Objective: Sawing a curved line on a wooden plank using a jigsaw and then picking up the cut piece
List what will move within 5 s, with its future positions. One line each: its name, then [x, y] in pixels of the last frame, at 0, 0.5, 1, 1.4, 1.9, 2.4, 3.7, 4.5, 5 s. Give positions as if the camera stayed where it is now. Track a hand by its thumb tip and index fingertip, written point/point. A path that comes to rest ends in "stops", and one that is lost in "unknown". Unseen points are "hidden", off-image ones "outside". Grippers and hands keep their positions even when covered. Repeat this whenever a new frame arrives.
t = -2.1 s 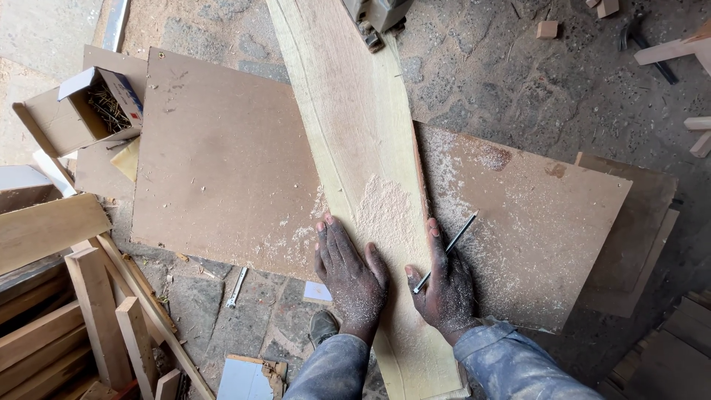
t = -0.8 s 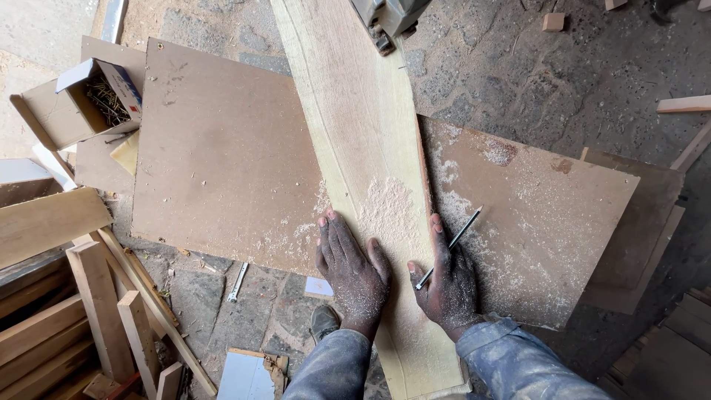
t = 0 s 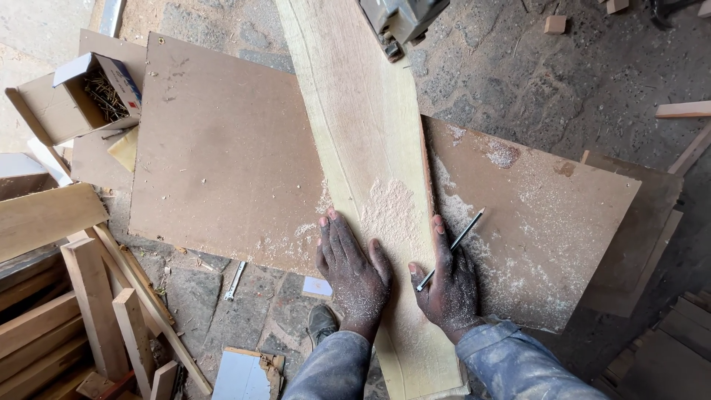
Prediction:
pencil: [450, 249] [449, 248] [448, 247] [448, 249] [448, 248] [449, 249] [449, 246] [478, 225] outside
right hand: [413, 264]/[436, 227] [411, 263]/[437, 224] [412, 263]/[438, 223] [412, 263]/[434, 226] [412, 262]/[435, 226] [411, 262]/[434, 226] [411, 259]/[439, 222] [441, 232]/[455, 204] outside

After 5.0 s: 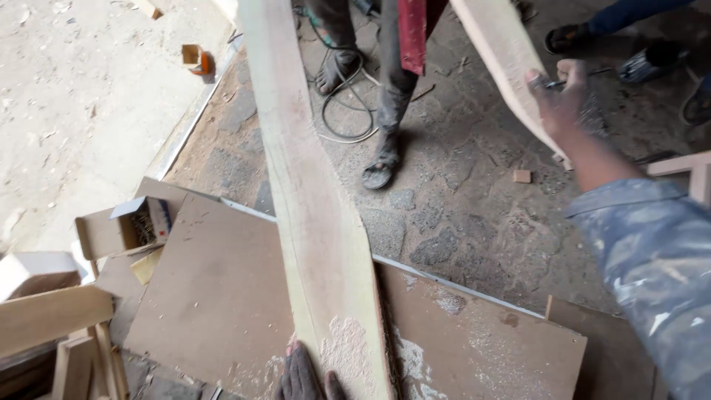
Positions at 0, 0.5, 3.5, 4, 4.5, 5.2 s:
pencil: [572, 79] [548, 168] hidden hidden outside outside
pointed curved wooden piece: [507, 61] [504, 123] outside outside outside outside
left hand: [319, 371]/[289, 345] [323, 373]/[292, 347] outside outside outside outside
right hand: [530, 82]/[549, 77] [518, 140]/[532, 147] unknown

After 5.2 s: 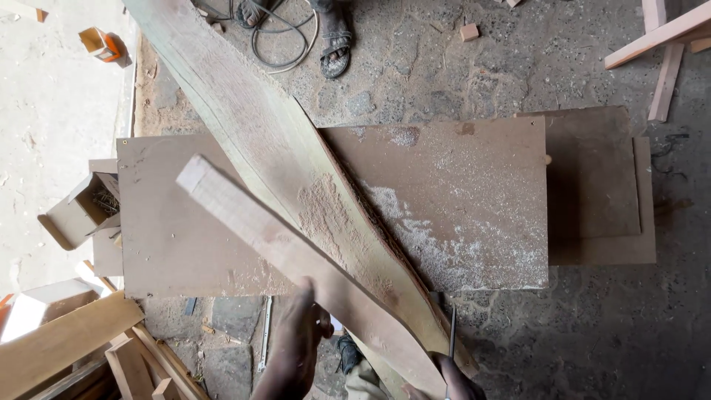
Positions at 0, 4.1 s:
pencil: [451, 344] [483, 315]
pointed curved wooden piece: [317, 276] [393, 249]
left hand: [305, 280]/[317, 309] [390, 268]/[355, 241]
right hand: [405, 387]/[427, 356] [449, 355]/[453, 314]

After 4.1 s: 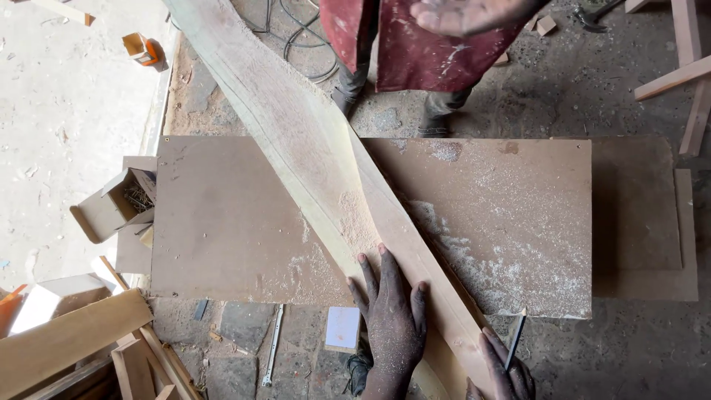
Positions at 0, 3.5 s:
pencil: [514, 341] [568, 379]
left hand: [422, 284]/[385, 253] [431, 234]/[373, 203]
right hand: [475, 383]/[483, 337] outside/[534, 366]

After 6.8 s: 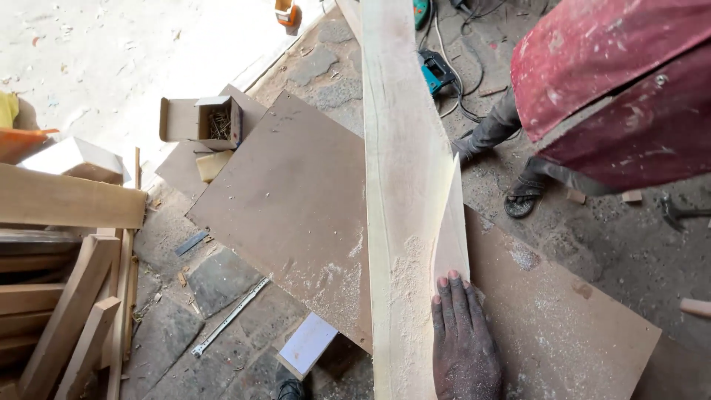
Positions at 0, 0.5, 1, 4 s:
pencil: hidden hidden [554, 258] [459, 198]
pointed curved wooden piece: hidden hidden [440, 239] [465, 324]

